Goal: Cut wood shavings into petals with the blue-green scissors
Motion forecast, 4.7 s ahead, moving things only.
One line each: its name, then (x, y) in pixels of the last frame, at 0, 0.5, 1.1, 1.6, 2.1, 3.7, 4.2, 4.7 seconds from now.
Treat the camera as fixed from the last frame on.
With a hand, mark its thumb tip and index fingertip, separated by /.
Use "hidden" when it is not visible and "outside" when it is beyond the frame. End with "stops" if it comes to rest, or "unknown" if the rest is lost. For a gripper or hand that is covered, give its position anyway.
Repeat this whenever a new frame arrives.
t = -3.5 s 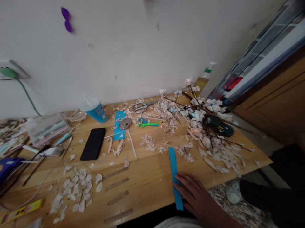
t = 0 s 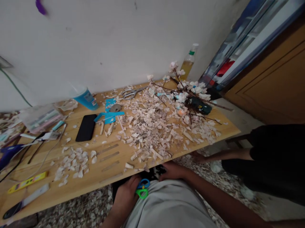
blue-green scissors: (142, 189) (148, 200) (128, 198) (118, 193) (132, 162) (144, 204) (149, 201) (135, 178)
heap of wood shavings: (149, 129) (149, 129) (149, 129) (149, 129) (146, 123) (146, 119) stops
left hand: (134, 192)/(143, 184) (149, 198)/(157, 190) (131, 196)/(136, 185) (128, 187)/(129, 177) (138, 160)/(139, 155) (144, 196)/(154, 184) (135, 196)/(150, 188) (128, 183)/(138, 170)
right hand: (160, 180)/(153, 164) (159, 184)/(155, 181) (163, 184)/(162, 190) (198, 174)/(198, 168) (147, 134)/(154, 120) (182, 181)/(181, 182) (172, 174)/(166, 164) (150, 159)/(146, 157)

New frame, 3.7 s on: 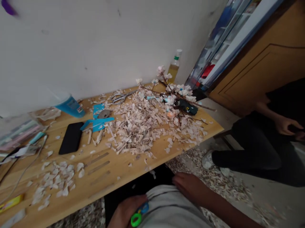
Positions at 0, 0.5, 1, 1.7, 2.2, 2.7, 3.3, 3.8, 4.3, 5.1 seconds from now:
blue-green scissors: (139, 215) (145, 211) (128, 189) (145, 182) (191, 219) (164, 185) (135, 151) (134, 144) (125, 151) (128, 138)
heap of wood shavings: (137, 124) (137, 124) (137, 124) (137, 122) (135, 125) (135, 125) (133, 115) (135, 113) (137, 116) (137, 116)
left hand: (138, 206)/(148, 192) (129, 208)/(144, 197) (121, 195)/(131, 179) (132, 183)/(143, 167) (175, 200)/(189, 194) (164, 187)/(171, 177) (128, 151)/(137, 140) (125, 149)/(134, 138) (117, 154)/(123, 143) (121, 139)/(128, 132)
right hand: (176, 184)/(175, 185) (165, 178)/(160, 169) (143, 167)/(138, 165) (128, 148)/(127, 147) (204, 165)/(195, 155) unknown

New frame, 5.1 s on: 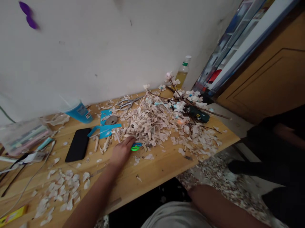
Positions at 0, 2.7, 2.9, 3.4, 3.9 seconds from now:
blue-green scissors: (136, 146) (161, 210) (158, 215) outside outside
left hand: (129, 147)/(136, 139) (159, 215)/(168, 206) (156, 221)/(166, 210) outside outside
right hand: (190, 195)/(190, 200) (204, 204)/(197, 190) (179, 211)/(168, 203) (168, 203)/(158, 196) outside

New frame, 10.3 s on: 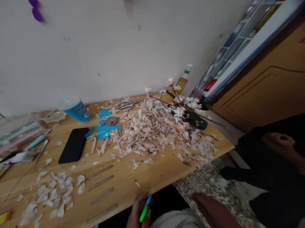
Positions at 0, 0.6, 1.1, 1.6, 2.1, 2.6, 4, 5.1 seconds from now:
blue-green scissors: (145, 209) (162, 199) (169, 167) (144, 158) (136, 126) (130, 127) (114, 120) (122, 118)
small pale wood shaving: hidden hidden hidden (136, 124) (123, 113) (120, 111) (103, 110) (108, 109)
left hand: (146, 209)/(148, 193) (152, 193)/(151, 194) (146, 143)/(150, 135) (140, 124)/(137, 125) (126, 115)/(122, 114) (125, 114)/(121, 112) (107, 115)/(101, 112) (113, 111)/(109, 109)
right hand: (194, 210)/(191, 207) (170, 206)/(160, 199) (168, 170)/(166, 166) (148, 166)/(146, 151) (139, 136)/(138, 128) (129, 133)/(130, 127) (118, 127)/(117, 123) (128, 123)/(126, 121)

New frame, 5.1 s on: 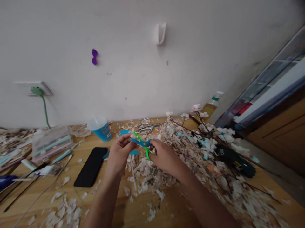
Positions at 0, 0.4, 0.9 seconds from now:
left hand: (138, 140)/(134, 135) (137, 142)/(132, 134) (139, 143)/(137, 142)

